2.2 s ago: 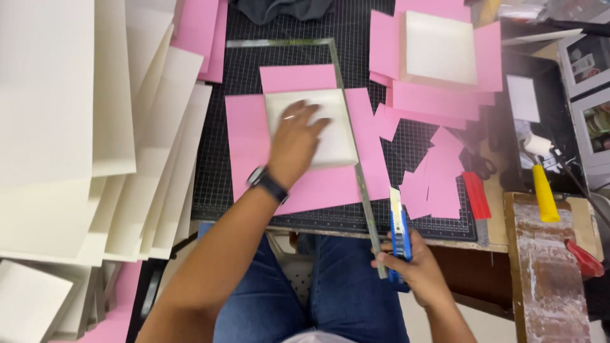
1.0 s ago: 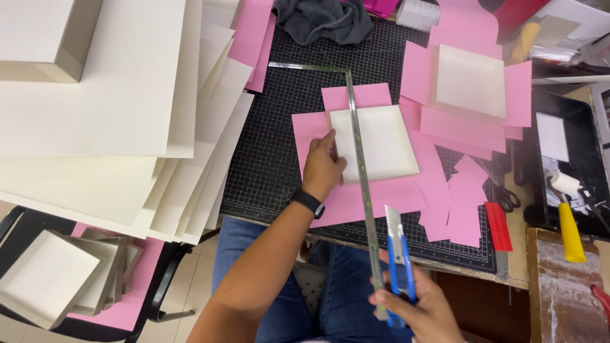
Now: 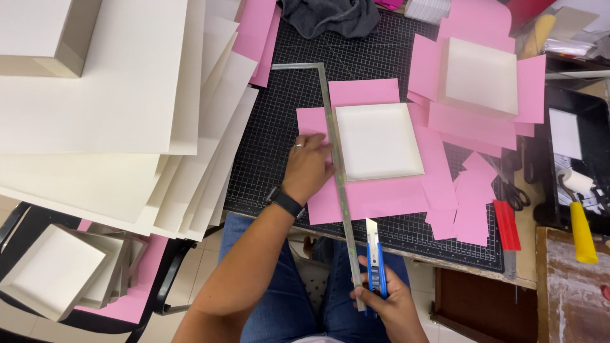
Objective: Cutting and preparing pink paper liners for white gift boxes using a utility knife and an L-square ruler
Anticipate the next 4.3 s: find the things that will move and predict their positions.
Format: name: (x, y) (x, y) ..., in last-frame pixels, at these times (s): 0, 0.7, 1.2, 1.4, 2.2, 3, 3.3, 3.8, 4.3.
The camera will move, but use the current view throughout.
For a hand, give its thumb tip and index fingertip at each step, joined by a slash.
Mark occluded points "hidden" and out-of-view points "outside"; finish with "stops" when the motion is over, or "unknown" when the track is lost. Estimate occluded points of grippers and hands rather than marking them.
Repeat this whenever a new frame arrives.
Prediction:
metal L-square ruler: (339, 176) (339, 176) (340, 178) (339, 179) (339, 177) (340, 178) (343, 174) (409, 169) (420, 158)
blue utility knife: (376, 262) (374, 263) (376, 243) (359, 226) (350, 220) (375, 263) (383, 259) (476, 260) (478, 242)
white box on pink paper liner: (378, 142) (378, 142) (378, 142) (378, 142) (378, 142) (378, 142) (378, 142) (345, 150) (334, 142)
left hand: (330, 166)/(332, 151) (338, 186)/(332, 145) (339, 188)/(332, 146) (338, 188)/(332, 146) (337, 189)/(333, 147) (338, 188)/(333, 145) (323, 164)/(322, 141) (357, 208)/(360, 193) (380, 164)/(396, 165)
right hand: (355, 287)/(361, 258) (356, 286)/(363, 259) (365, 261)/(381, 224) (352, 243)/(360, 209) (346, 239)/(355, 203) (357, 279)/(366, 270) (357, 289)/(362, 246) (445, 275)/(451, 236) (453, 255)/(458, 222)

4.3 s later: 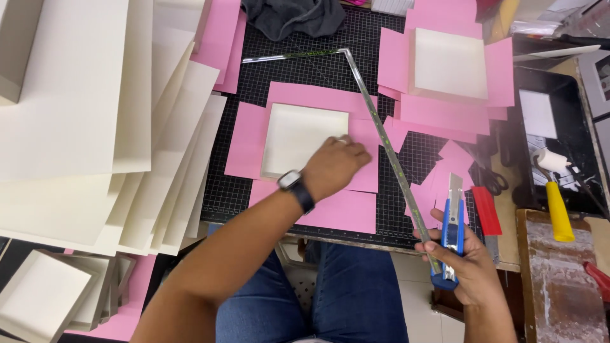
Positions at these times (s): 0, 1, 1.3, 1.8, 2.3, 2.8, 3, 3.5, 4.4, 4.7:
metal L-square ruler: (390, 152) (382, 155) (360, 176) (353, 178) stops
blue utility knife: (452, 232) (426, 246) (381, 254) (372, 248) (369, 249) (371, 219) (368, 214) (360, 217) (413, 250) (380, 258)
white box on pink paper liner: (306, 143) (304, 144) (305, 144) (311, 137) (318, 146) stops
left hand: (352, 162)/(369, 160) (350, 161)/(361, 158) (318, 187)/(331, 172) (344, 195)/(360, 183) (353, 203)/(352, 187) (353, 204)/(349, 189) (352, 205)/(349, 189) stops
right hand: (428, 246)/(432, 213) (402, 260)/(411, 229) (358, 273)/(366, 249) (354, 267)/(360, 242) (353, 269)/(358, 243) (365, 232)/(374, 204) (361, 228)/(370, 201) (359, 234)/(364, 209) (386, 266)/(401, 257) (357, 277)/(368, 258)

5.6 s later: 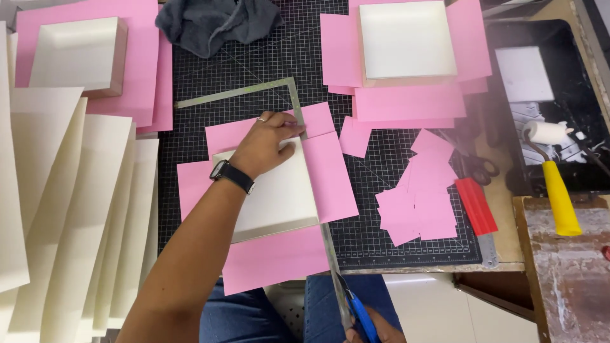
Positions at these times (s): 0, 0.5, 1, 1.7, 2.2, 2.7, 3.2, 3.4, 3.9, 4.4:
metal L-square ruler: (318, 202) (318, 201) (320, 205) (325, 204) (328, 202) (330, 202) (332, 203) (332, 203) (332, 206) (323, 221)
blue utility knife: (359, 313) (358, 313) (348, 251) (332, 149) (313, 131) (309, 132) (307, 145) (320, 181) (352, 171) (374, 302)
small pink paper offcut: hidden hidden hidden hidden hidden hidden (312, 119) (312, 119) (353, 139) (392, 176)
left hand: (291, 144)/(305, 129) (291, 143)/(303, 131) (291, 145)/(301, 133) (293, 150)/(299, 137) (295, 148)/(300, 138) (297, 146)/(298, 141) (298, 145)/(301, 137) (298, 144)/(301, 135) (297, 143)/(301, 134) (293, 228)/(292, 202)
right hand: (353, 322)/(351, 310) (359, 304)/(351, 322) unknown

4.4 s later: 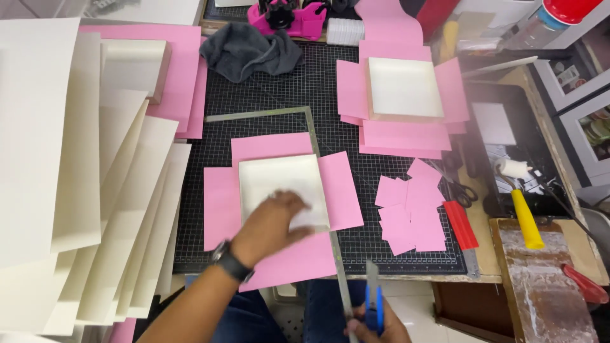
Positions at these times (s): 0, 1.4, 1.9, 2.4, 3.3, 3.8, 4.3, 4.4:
metal L-square ruler: (331, 227) (345, 195) (345, 195) (366, 258) (338, 200) stops
blue utility knife: (374, 303) (401, 276) (401, 276) (401, 293) (385, 288) (376, 287) stops
white box on pink paper liner: (132, 70) (132, 70) (134, 49) (305, 159) (291, 186) stops
left hand: (309, 226)/(309, 204) (208, 30)/(203, 28) (152, 58)/(156, 55) (280, 227)/(297, 206) (271, 231)/(288, 220) (329, 188)/(337, 194) (320, 186)/(333, 194) (321, 186)/(332, 192)

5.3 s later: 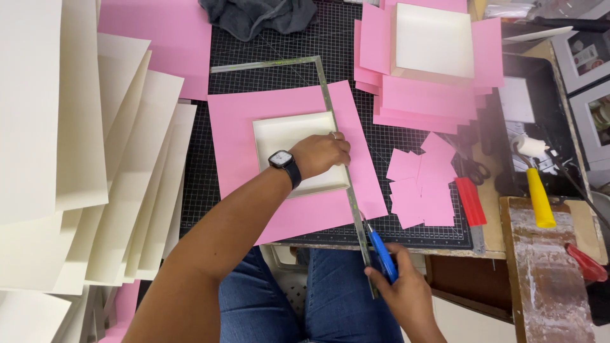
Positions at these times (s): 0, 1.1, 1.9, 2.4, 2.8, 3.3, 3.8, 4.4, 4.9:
metal L-square ruler: (346, 171) (347, 170) (348, 170) (349, 168) (348, 167) (348, 168) (358, 160) (311, 194) (297, 190)
blue utility knife: (380, 252) (386, 251) (360, 224) (358, 218) (366, 248) (393, 249) (418, 240) (366, 284) (344, 271)
white box on pink paper liner: (299, 154) (299, 154) (299, 154) (299, 154) (299, 154) (299, 154) (297, 153) (320, 137) (324, 132)
left hand: (330, 156)/(338, 165) (331, 156)/(340, 165) (334, 156)/(341, 164) (336, 155)/(343, 165) (334, 155)/(343, 165) (338, 157)/(353, 156) (262, 195)/(260, 180) (282, 166)/(284, 155) (279, 153)/(270, 141)
right hand: (368, 271)/(386, 249) (368, 271)/(383, 252) (355, 245)/(361, 213) (356, 244)/(360, 213) (368, 277)/(369, 241) (374, 275)/(389, 258) (405, 271)/(400, 231) (354, 323)/(353, 280) (333, 305)/(332, 271)

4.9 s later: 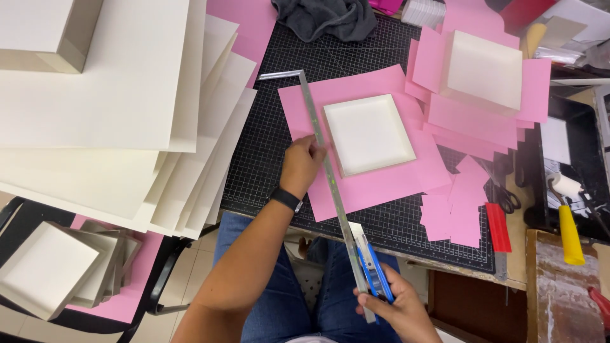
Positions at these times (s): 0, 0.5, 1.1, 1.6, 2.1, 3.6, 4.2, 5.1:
metal L-square ruler: (333, 186) (336, 171) (336, 171) (335, 171) (335, 170) (352, 167) (415, 169) (421, 163)
blue utility knife: (371, 267) (377, 250) (379, 251) (361, 214) (357, 214) (421, 241) (479, 250) (484, 238)
white box on pink paper liner: (369, 135) (369, 135) (369, 135) (369, 135) (369, 135) (369, 135) (330, 152) (321, 152)
left hand: (323, 148)/(315, 136) (333, 179)/(327, 141) (334, 180)/(326, 141) (334, 182)/(326, 143) (332, 182)/(326, 146) (328, 167)/(339, 158) (369, 203)/(364, 182) (366, 172)/(360, 181)
right hand: (358, 296)/(359, 266) (361, 273)/(367, 246) (367, 272)/(372, 249) (356, 234)/(363, 201) (352, 234)/(356, 199) (397, 268)/(389, 232) (448, 264)/(454, 236) (457, 252)/(463, 227)

